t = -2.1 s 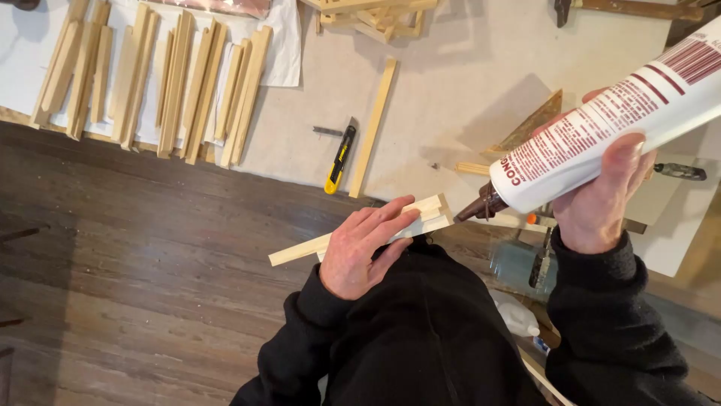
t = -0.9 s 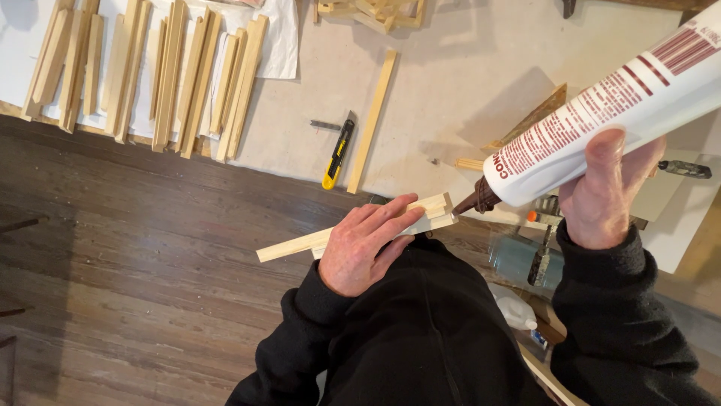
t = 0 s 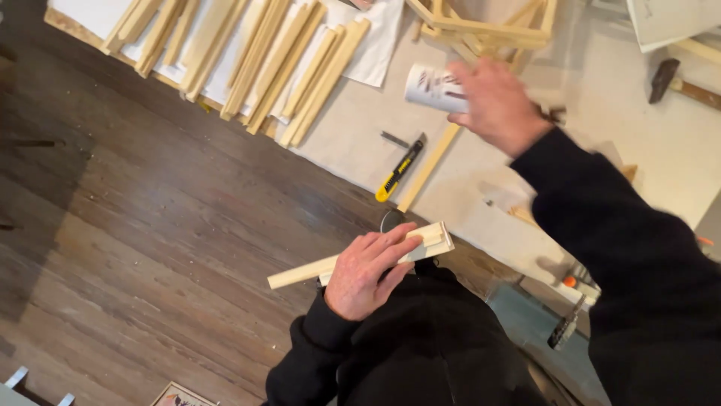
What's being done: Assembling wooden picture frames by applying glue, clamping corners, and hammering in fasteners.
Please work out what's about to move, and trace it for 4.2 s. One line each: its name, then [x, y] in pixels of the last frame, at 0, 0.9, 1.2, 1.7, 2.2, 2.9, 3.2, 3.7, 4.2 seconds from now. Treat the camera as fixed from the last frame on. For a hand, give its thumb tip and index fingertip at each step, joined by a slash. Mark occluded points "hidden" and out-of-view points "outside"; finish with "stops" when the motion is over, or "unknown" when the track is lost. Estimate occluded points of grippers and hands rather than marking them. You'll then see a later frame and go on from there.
white glue bottle with brown nozzle: [456, 92] [458, 51] stops
long wooden frame strip: [356, 256] [360, 244] [450, 256] [558, 312] [577, 330] [575, 334] [575, 333] [574, 332] [569, 334]
short wooden frame strip: [394, 261] [396, 251] [481, 279] [585, 340] [600, 358] stops
left hand: [406, 266]/[414, 235] [402, 261]/[415, 229] [481, 293]/[516, 267] [576, 352]/[630, 334] [592, 371]/[647, 353] [594, 377]/[647, 358] [595, 376]/[647, 357] [592, 376]/[647, 358] [597, 365]/[657, 350]
right hand: [452, 121]/[456, 73] [436, 153]/[421, 140] [590, 308]/[582, 275] [686, 394]/[690, 359] outside outside/[708, 387] outside/[715, 394] outside/[698, 399] outside/[700, 394]

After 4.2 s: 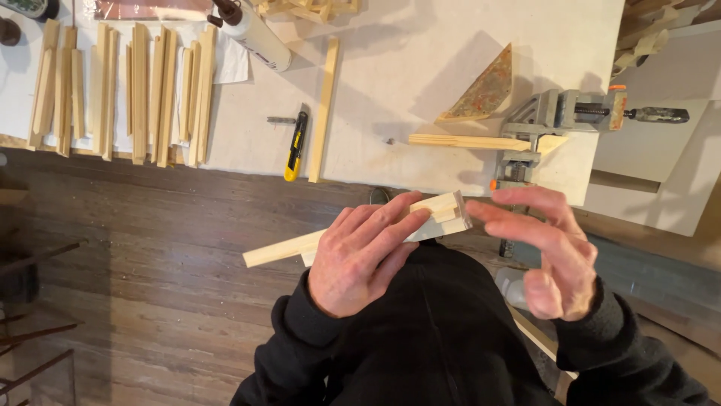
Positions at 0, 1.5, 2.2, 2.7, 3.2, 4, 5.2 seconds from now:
long wooden frame strip: [350, 231] [350, 230] [352, 230] [353, 231] [350, 232] [354, 230] [309, 205]
short wooden frame strip: [391, 240] [387, 238] [390, 239] [390, 239] [388, 241] [392, 239] [344, 215]
left hand: [407, 247]/[421, 207] [408, 246]/[418, 204] [406, 248]/[417, 204] [406, 249]/[416, 205] [405, 250]/[416, 207] [408, 248]/[420, 207] [349, 216]/[352, 185]
right hand: [521, 271]/[487, 227] [500, 266]/[484, 227] [527, 263]/[502, 230] [541, 260]/[514, 230] [501, 266]/[484, 223] [520, 269]/[499, 224] [394, 247]/[395, 218]

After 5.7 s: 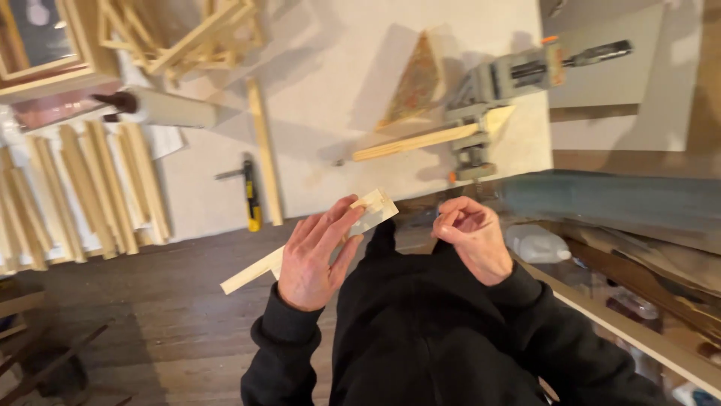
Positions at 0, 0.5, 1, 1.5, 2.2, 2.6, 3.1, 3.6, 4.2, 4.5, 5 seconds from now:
long wooden frame strip: [300, 244] [517, 174] [519, 139] [536, 46] [511, 15] [512, 9] [512, 7] [513, 8] [510, 9] [518, 2] [498, 2]
short wooden frame strip: [339, 239] [508, 187] [528, 171] [504, 126] [458, 116] [459, 106] stops
paint-stained triangular plate: [415, 86] [415, 86] [415, 86] [415, 86] [415, 86] [425, 77] [456, 77] [473, 81] [475, 81] [475, 78] [460, 82]
left hand: [356, 237]/[358, 206] [518, 188]/[530, 152] [567, 185]/[578, 160] [540, 139]/[574, 120] [482, 114]/[476, 107] [438, 72]/[438, 54] [458, 67]/[458, 41] [473, 72]/[475, 47] [471, 77]/[473, 54] [472, 76]/[470, 54] [433, 93]/[429, 77]
right hand: [441, 230]/[444, 216] [606, 132]/[601, 113] [597, 84]/[555, 99] [520, 66]/[513, 73] [496, 15]/[505, 24] [500, 18]/[506, 4] [501, 23]/[498, 7] [502, 23]/[498, 6] [501, 23]/[496, 7] [508, 16]/outside [473, 100]/[462, 61]

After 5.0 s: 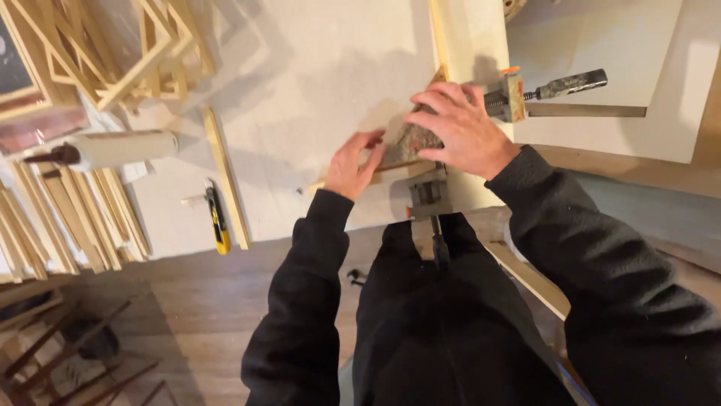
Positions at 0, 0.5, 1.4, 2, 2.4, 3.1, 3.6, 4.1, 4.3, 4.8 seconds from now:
short wooden frame strip: [379, 171] [373, 176] [379, 170] [389, 167] [388, 163] [385, 160] [386, 158] [387, 155] [387, 156] [395, 159]
black clamp screw handle: [440, 250] [440, 250] [440, 250] [433, 254] [428, 250] [421, 248] [422, 246] [421, 244] [422, 246] [428, 250]
left hand: [378, 147]/[378, 127] [358, 193]/[371, 180] [390, 186]/[409, 166] [401, 184]/[408, 169] [398, 184]/[404, 168] [399, 182]/[412, 142] [403, 176]/[413, 145] [405, 178]/[415, 146] [405, 178]/[417, 145] [414, 177]/[426, 146]
right hand: [420, 158]/[409, 117] [417, 160]/[418, 134] [420, 142]/[404, 134] [429, 258]/[444, 246] [430, 259]/[439, 243] [426, 252]/[423, 243] [423, 252]/[425, 242] [427, 248]/[423, 240] [430, 249]/[419, 245] [437, 248]/[412, 245]

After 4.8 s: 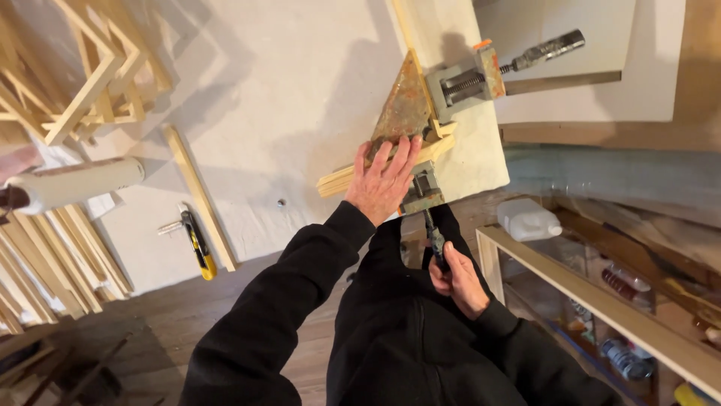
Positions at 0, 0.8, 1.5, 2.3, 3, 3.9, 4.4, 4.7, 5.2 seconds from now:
black clamp screw handle: [438, 248] [458, 231] stops
black clamp screw handle: [550, 50] [550, 50] [550, 50] [566, 42] [555, 53] [559, 43] [561, 49] [562, 49] [550, 54]
left hand: [409, 173]/[416, 137] [444, 172]/[447, 131] [441, 164]/[445, 133] [442, 163]/[446, 130] [444, 160]/[444, 126] [441, 163]/[443, 128] [440, 162]/[441, 129] [437, 163]/[439, 130] [434, 161]/[435, 132]
right hand: [448, 244]/[421, 246] [415, 45]/[412, 37] [435, 54]/[432, 37] [554, 80]/[552, 49] [554, 55]/[548, 69] [557, 76]/[547, 54] [554, 51]/[569, 77] [549, 47]/[567, 69] [514, 80]/[512, 69]

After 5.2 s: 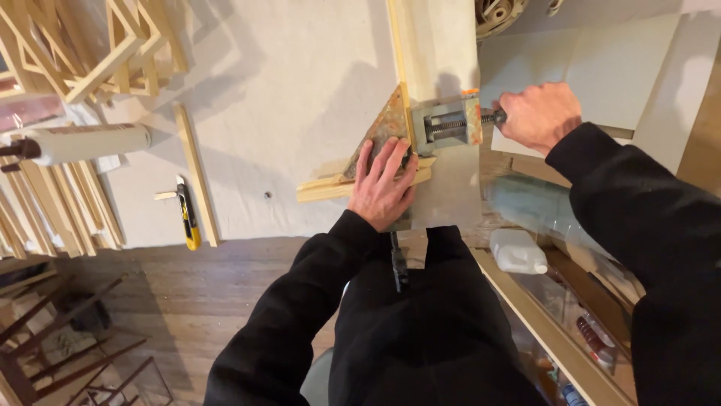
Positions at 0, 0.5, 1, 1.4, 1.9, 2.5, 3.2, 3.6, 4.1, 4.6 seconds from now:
short wooden frame strip: [365, 176] [398, 167] [387, 176] [379, 182] [367, 184] [356, 189] stops
black clamp screw handle: [399, 270] [399, 270] [415, 262] [411, 285] [411, 285] [411, 285] [411, 285] [411, 285] hidden hidden
black clamp screw handle: [525, 115] [510, 110] [510, 110] [510, 110] [510, 110] hidden hidden hidden hidden hidden
left hand: [409, 184]/[414, 158] [408, 178]/[419, 149] [411, 182]/[418, 152] [403, 182]/[416, 150] [314, 189]/[328, 180] stops
right hand: [506, 120]/[507, 109] [501, 193]/[503, 187] [404, 261]/[412, 265] [361, 213]/[414, 179] [367, 209]/[414, 178] [367, 214]/[404, 185] [367, 220]/[405, 191] [367, 218]/[405, 192] [408, 186]/[434, 186] [413, 179]/[421, 184]

